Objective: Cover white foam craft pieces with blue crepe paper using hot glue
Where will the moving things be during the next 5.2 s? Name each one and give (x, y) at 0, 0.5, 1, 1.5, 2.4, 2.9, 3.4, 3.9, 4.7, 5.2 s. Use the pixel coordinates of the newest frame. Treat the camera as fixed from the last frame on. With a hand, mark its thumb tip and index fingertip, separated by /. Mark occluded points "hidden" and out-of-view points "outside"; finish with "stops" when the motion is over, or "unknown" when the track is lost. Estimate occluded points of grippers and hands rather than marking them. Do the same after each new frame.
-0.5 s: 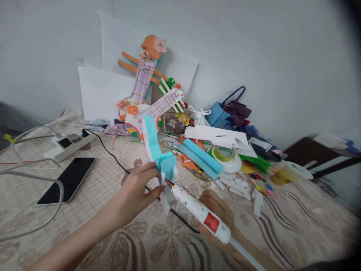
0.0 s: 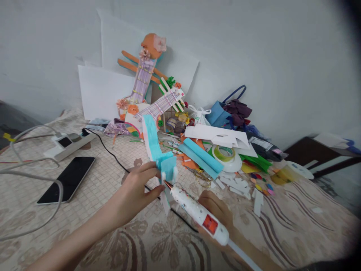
white foam craft piece with blue crepe paper: (163, 163) (163, 163) (155, 165) (152, 166) (152, 171) stops
white hot glue gun: (200, 215) (220, 200) (186, 166) (182, 170) hidden hidden hidden hidden hidden hidden
left hand: (163, 183)/(166, 184) (161, 184)/(165, 184) (152, 187)/(158, 187) (151, 188)/(151, 187) (148, 192)/(153, 174) (147, 191)/(154, 181) (148, 191)/(152, 179) (146, 190)/(150, 180) stops
right hand: (197, 213)/(196, 219) (206, 202)/(203, 198) (184, 170)/(185, 175) (185, 176)/(187, 177) (167, 187)/(164, 170) (159, 193)/(158, 178) (161, 190)/(158, 179) (160, 189)/(157, 182) (161, 195)/(154, 179) (161, 202)/(153, 182)

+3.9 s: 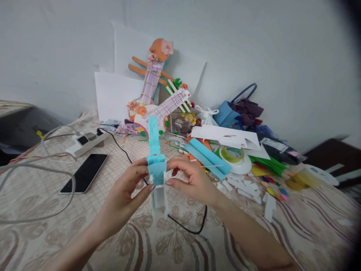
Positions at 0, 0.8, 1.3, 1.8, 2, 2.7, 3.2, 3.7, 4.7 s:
left hand: (152, 184)/(156, 175) (151, 183)/(156, 174) (150, 184)/(156, 173) (149, 186)/(155, 175) (148, 190)/(155, 175) (145, 188)/(153, 180) (144, 187)/(151, 178) (144, 186)/(153, 180) (151, 195)/(154, 173)
right hand: (164, 183)/(162, 177) (165, 189)/(159, 174) (165, 195)/(158, 176) (165, 198)/(156, 180) (165, 199)/(157, 182) (165, 202)/(157, 182) (165, 192)/(156, 186) (171, 204)/(156, 181) (161, 181)/(161, 169)

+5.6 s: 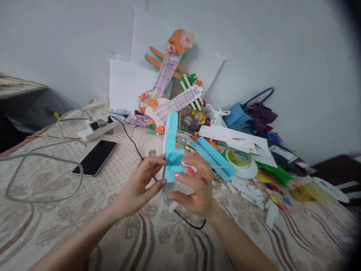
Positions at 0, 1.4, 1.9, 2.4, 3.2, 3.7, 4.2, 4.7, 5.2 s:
white foam craft piece with blue crepe paper: (173, 161) (172, 159) (173, 160) (173, 159) (172, 157) (172, 156) (166, 157) stops
left hand: (165, 181)/(167, 166) (169, 171)/(165, 169) (168, 171)/(170, 165) (166, 171)/(169, 166) (162, 172)/(171, 168) (146, 159)/(153, 167) (142, 154)/(147, 155) (167, 175)/(170, 160) (165, 174)/(170, 165)
right hand: (172, 194)/(175, 178) (168, 192)/(167, 182) (200, 165)/(197, 178) (199, 167)/(191, 162) (176, 178)/(173, 166) (188, 181)/(175, 161) (194, 161)/(190, 162) (184, 172)/(178, 164) (173, 176)/(170, 169)

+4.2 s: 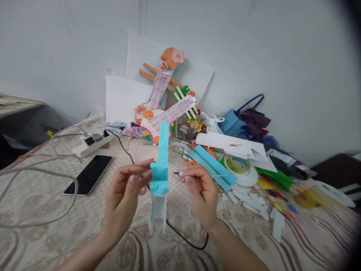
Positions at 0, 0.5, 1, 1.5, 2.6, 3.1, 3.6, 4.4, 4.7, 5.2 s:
white foam craft piece with blue crepe paper: (160, 174) (162, 172) (162, 172) (165, 172) (167, 172) (167, 173) stops
left hand: (135, 173)/(140, 173) (161, 193)/(164, 177) (160, 191)/(164, 181) (160, 192)/(163, 184) (162, 194)/(166, 182) (161, 193)/(165, 183) (162, 193)/(166, 184) (154, 205)/(161, 179) (151, 202)/(161, 179) (153, 209)/(160, 179)
right hand: (189, 177)/(184, 178) (179, 189)/(173, 181) (168, 194)/(164, 188) (171, 192)/(165, 188) (171, 196)/(161, 190) (174, 195)/(167, 186) (173, 199)/(173, 178) (180, 207)/(175, 181) (195, 175)/(190, 188) (189, 177)/(186, 179)

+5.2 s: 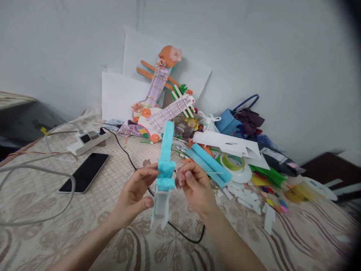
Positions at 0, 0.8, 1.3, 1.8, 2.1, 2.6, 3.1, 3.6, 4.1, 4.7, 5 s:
white foam craft piece with blue crepe paper: (166, 170) (160, 171) (162, 171) (161, 170) (161, 170) (160, 169) (159, 169) (157, 169) stops
left hand: (151, 203)/(158, 175) (152, 238)/(155, 168) (155, 235)/(159, 170) (156, 232)/(158, 171) (156, 227)/(159, 170) (157, 233)/(156, 170) (156, 230)/(156, 170) (149, 234)/(154, 170) (158, 226)/(148, 167) (162, 199)/(165, 198) (156, 194)/(165, 196)
right hand: (186, 172)/(183, 175) (160, 228)/(152, 222) (162, 227)/(155, 226) (167, 221)/(159, 222) (163, 229)/(154, 222) (168, 210)/(163, 214) (161, 223)/(155, 225) (184, 181)/(185, 203) (173, 195)/(177, 193) (165, 196)/(170, 204) (165, 193)/(172, 205)

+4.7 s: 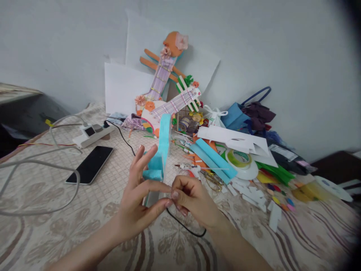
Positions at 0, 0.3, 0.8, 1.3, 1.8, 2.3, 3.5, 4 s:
white foam craft piece with blue crepe paper: (158, 163) (159, 164) (162, 165) (165, 165) (165, 167) (165, 166) (168, 169) (167, 169)
left hand: (167, 194)/(170, 193) (161, 188)/(171, 191) (162, 188)/(168, 192) (157, 189)/(163, 195) (165, 193)/(175, 192) (162, 191)/(170, 196) (162, 192)/(169, 198) (164, 194)/(176, 195)
right hand: (170, 191)/(176, 199) (171, 188)/(177, 200) (171, 192)/(172, 202) (182, 196)/(175, 208) (175, 190)/(173, 216) (170, 204)/(175, 222) (175, 211)/(179, 225) (173, 195)/(175, 214)

